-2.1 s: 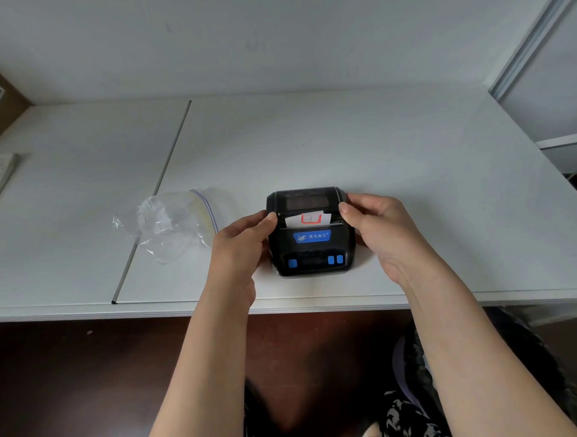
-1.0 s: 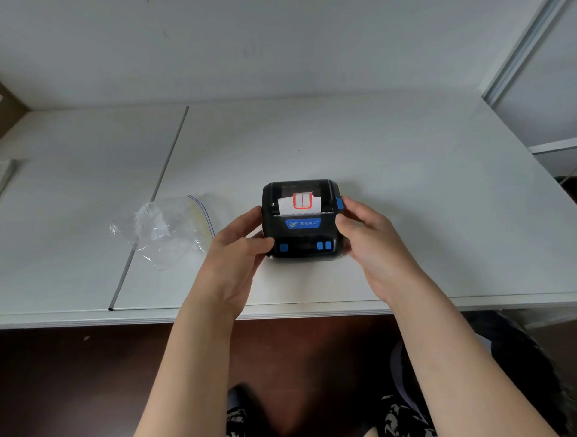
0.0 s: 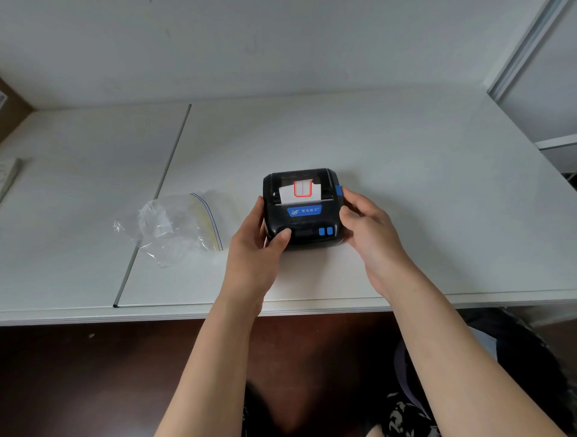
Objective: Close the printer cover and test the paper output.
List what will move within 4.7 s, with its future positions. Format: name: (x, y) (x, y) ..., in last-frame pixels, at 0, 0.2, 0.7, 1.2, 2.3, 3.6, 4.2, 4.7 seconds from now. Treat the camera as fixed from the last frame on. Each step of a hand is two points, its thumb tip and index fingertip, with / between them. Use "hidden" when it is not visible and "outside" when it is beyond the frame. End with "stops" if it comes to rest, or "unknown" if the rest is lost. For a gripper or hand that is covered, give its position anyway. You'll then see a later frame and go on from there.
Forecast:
left hand: (285, 233)/(267, 195) (283, 233)/(266, 194) (284, 234)/(267, 195) (283, 234)/(267, 194) (284, 234)/(268, 195) (284, 232)/(266, 193) (287, 234)/(270, 191) (295, 244)/(268, 195)

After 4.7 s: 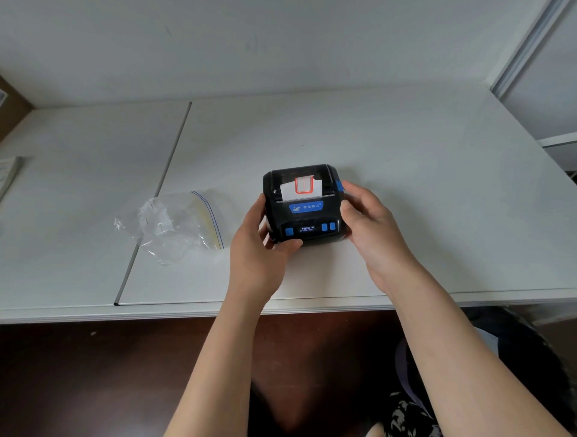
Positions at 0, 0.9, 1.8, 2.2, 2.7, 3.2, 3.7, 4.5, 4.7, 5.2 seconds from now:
right hand: (344, 205)/(337, 181) (341, 222)/(338, 181) (337, 230)/(335, 185) (333, 226)/(331, 183) (334, 225)/(332, 184) (334, 225)/(330, 184) (323, 242)/(324, 188) (321, 240)/(334, 186) stops

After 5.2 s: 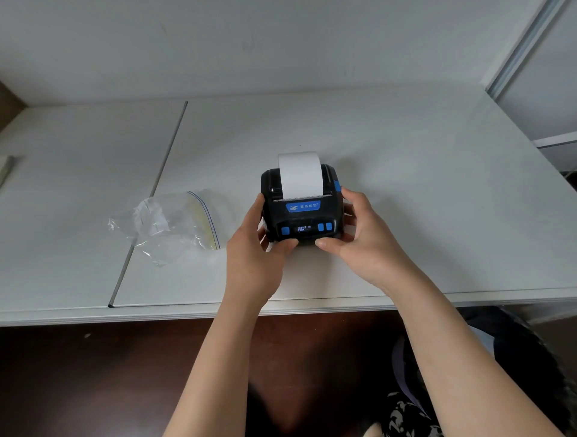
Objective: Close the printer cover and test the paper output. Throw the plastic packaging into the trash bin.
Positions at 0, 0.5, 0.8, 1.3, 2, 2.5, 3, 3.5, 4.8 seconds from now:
clear plastic zip bag: (169, 226) (169, 226) (169, 226) (169, 226) (169, 226) (169, 226) (174, 232) (227, 235) outside
left hand: (291, 240)/(266, 192) (291, 240)/(267, 191) (290, 241)/(267, 192) (290, 240)/(265, 191) (291, 240)/(265, 191) (203, 231)/(216, 197) (182, 273)/(191, 227) (230, 242)/(219, 236) (576, 380)/outside
right hand: (318, 241)/(331, 186) (317, 242)/(330, 185) (317, 241)/(330, 186) (317, 240)/(330, 186) (318, 241)/(331, 187) (374, 200)/(359, 158) (283, 221)/(241, 214) (287, 245)/(281, 214) outside

